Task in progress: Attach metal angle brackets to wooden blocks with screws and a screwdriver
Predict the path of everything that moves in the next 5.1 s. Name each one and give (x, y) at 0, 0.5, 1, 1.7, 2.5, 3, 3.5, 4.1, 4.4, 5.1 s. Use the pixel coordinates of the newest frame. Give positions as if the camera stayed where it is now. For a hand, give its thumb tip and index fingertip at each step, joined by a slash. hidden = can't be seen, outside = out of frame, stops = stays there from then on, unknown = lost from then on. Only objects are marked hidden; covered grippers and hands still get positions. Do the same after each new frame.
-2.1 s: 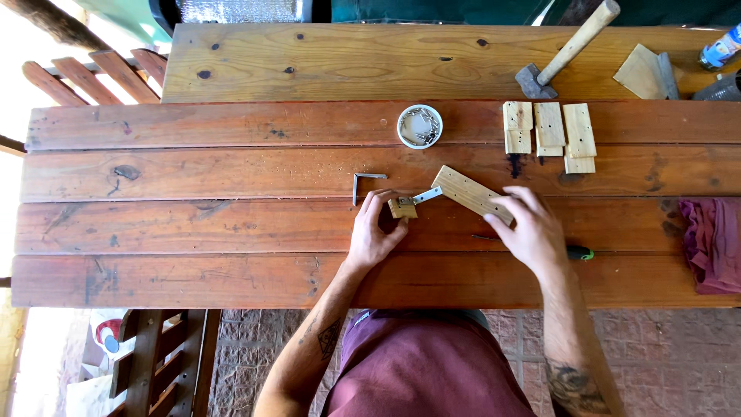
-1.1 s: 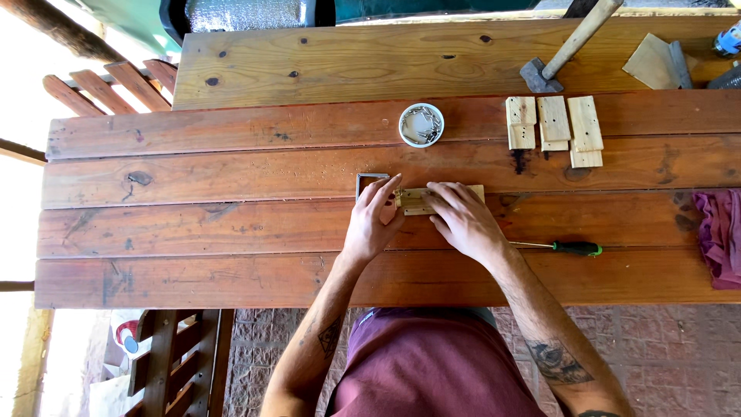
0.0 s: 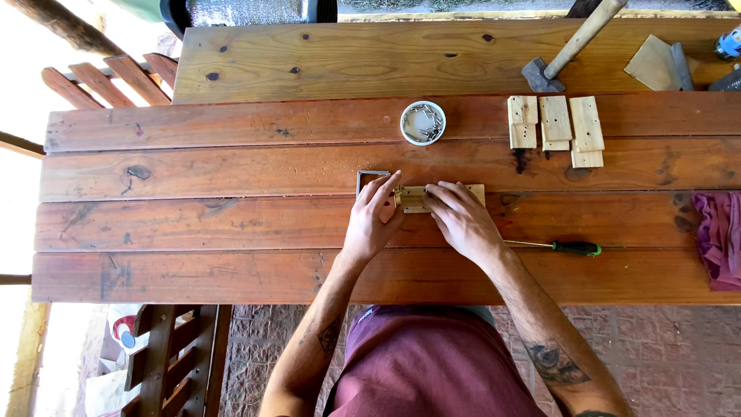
long drilled wooden block: (438, 198) (436, 199) (417, 198) (408, 229) stops
small wooden block with angle bracket: (397, 197) (397, 192) (402, 159) (408, 176) stops
small metal screw: hidden hidden hidden hidden hidden hidden (421, 141) (414, 189) stops
left hand: (398, 208)/(401, 172) (395, 216)/(386, 178) (404, 221)/(408, 197) (402, 219)/(412, 206) (411, 215)/(410, 208) (407, 215)/(407, 208) (413, 212)/(408, 203) (413, 214)/(406, 192) (414, 212)/(406, 194) (411, 198)/(406, 198)
right hand: (434, 216)/(425, 203) (433, 214)/(428, 204) (416, 208)/(417, 193) (419, 233)/(416, 227) (444, 166)/(442, 162) (427, 129)/(428, 132) (426, 139)/(429, 135) (418, 198)/(419, 190) (412, 194)/(416, 189) (418, 200)/(421, 195)

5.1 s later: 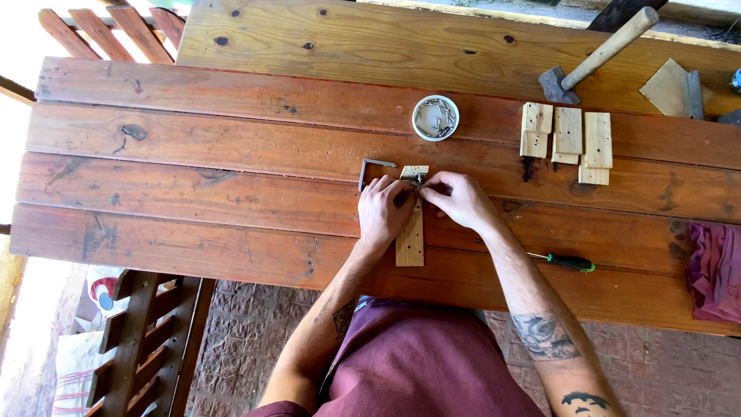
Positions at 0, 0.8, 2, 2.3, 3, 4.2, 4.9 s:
green and black screwdriver: (550, 258) (547, 235) (448, 183) (445, 183) (438, 170) (430, 170) (429, 173)
right hand: (423, 195)/(426, 190) (566, 257)/(569, 243) (464, 192)/(460, 163) (462, 191)/(456, 164) (442, 175)/(450, 151) (436, 177)/(438, 162) (432, 180)/(435, 166)

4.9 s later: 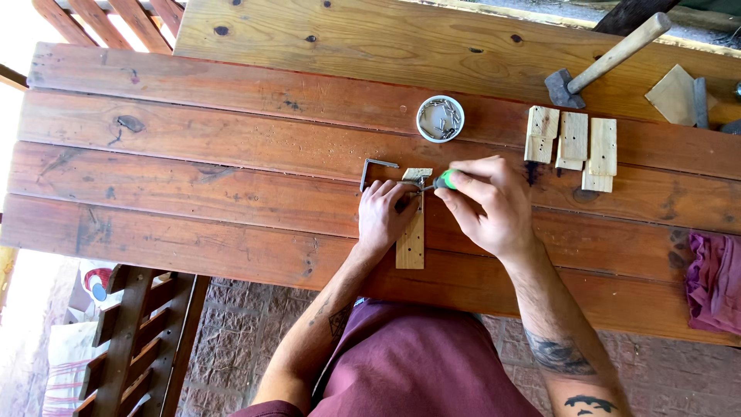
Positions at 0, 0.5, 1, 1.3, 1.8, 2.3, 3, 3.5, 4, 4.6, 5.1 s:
green and black screwdriver: (440, 182) (442, 180) (443, 177) (441, 181) (445, 172) (445, 183) (446, 185) (437, 181) (459, 178) (524, 204) (512, 203)
right hand: (441, 187)/(445, 174) (446, 185)/(444, 173) (440, 180)/(456, 164) (446, 187)/(440, 166) (448, 177)/(450, 159) (449, 187)/(444, 159) (454, 191)/(449, 171) (442, 193)/(440, 179) (462, 185)/(471, 165) (531, 213)/(544, 203) (484, 161)/(486, 157)

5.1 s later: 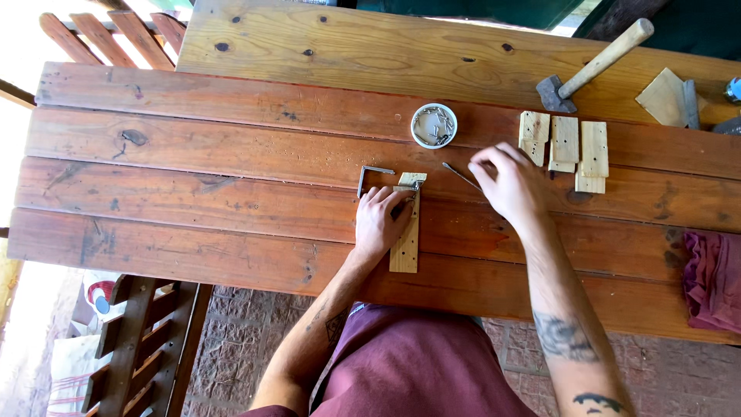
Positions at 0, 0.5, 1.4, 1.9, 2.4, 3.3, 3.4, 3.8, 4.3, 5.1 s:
green and black screwdriver: (468, 180) (468, 180) (468, 180) (468, 180) (468, 180) (505, 194) (474, 198) (448, 195) (446, 198) (426, 200)
left hand: (410, 205)/(411, 193) (412, 205)/(411, 195) (414, 202)/(413, 193) (413, 205)/(410, 197) (415, 217)/(412, 209) stops
right hand: (476, 166)/(477, 162) (442, 130)/(440, 125) (419, 214)/(423, 214) (420, 215)/(422, 219) (425, 214)/(423, 216) (521, 191)/(544, 161) (497, 198)/(515, 160) (463, 197)/(473, 165) (449, 197)/(467, 166) (428, 207)/(420, 193)

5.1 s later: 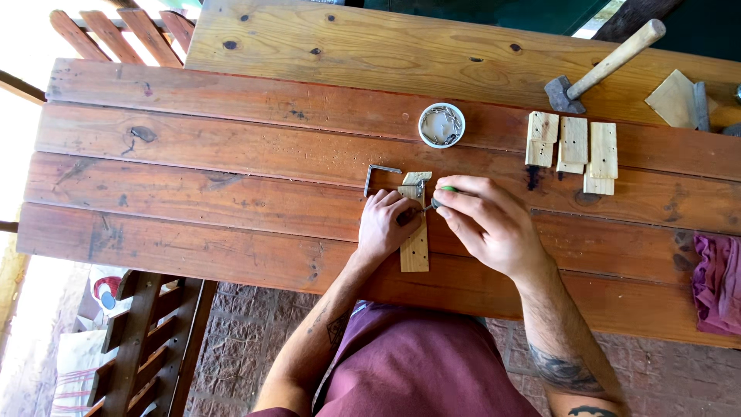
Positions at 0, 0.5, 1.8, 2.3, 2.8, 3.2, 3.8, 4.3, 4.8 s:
left hand: (422, 216)/(418, 209) (423, 216)/(419, 209) (422, 215)/(419, 209) (421, 215)/(418, 209) (423, 215)/(419, 209) (421, 215)/(418, 208) (422, 216)/(415, 211) (392, 222)/(412, 214) (401, 243)/(412, 214)
right hand: (439, 206)/(432, 192) (445, 199)/(445, 179) (446, 207)/(451, 189) (435, 216)/(437, 198) (435, 215)/(441, 196) (424, 217)/(425, 202) (422, 218)/(418, 211) (433, 206)/(422, 185) (440, 217)/(435, 213)

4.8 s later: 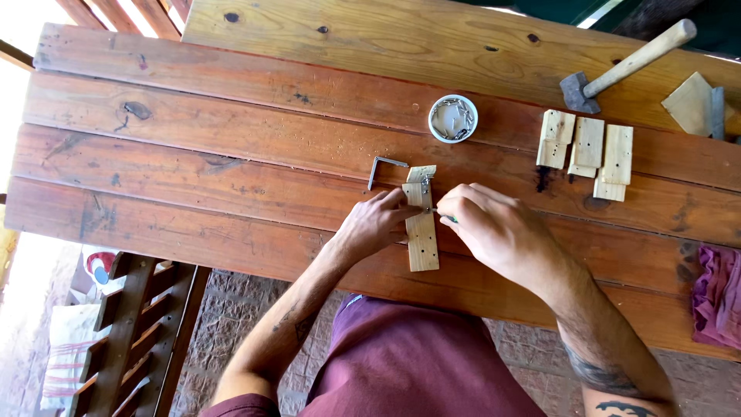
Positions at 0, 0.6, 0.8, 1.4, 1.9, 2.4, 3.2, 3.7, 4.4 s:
long drilled wooden block: (420, 227) (432, 221) (437, 222) (426, 236) (419, 231) (418, 234) (356, 196) (292, 147) (300, 138)
small wooden block with angle bracket: (421, 174) (405, 190) (405, 190) (415, 180) (420, 176) (422, 187) (383, 144) (333, 102) (339, 103)
green and black screwdriver: (446, 215) (457, 221) (461, 223) (549, 220) (545, 253) stops
left hand: (405, 241)/(418, 211) (436, 244)/(425, 215) (437, 244)/(425, 216) (420, 235)/(419, 219) (411, 210)/(407, 180) (413, 206)/(411, 190) (362, 146)/(369, 139) (309, 100)/(313, 90) (383, 156)/(386, 145)
right hand: (450, 222)/(447, 219) (446, 227)/(440, 241) (447, 219)/(450, 224) (551, 227)/(587, 224) (542, 257)/(558, 259) (399, 274)/(425, 243) (405, 257)/(414, 240) (405, 262)/(406, 249) (406, 262)/(408, 250)

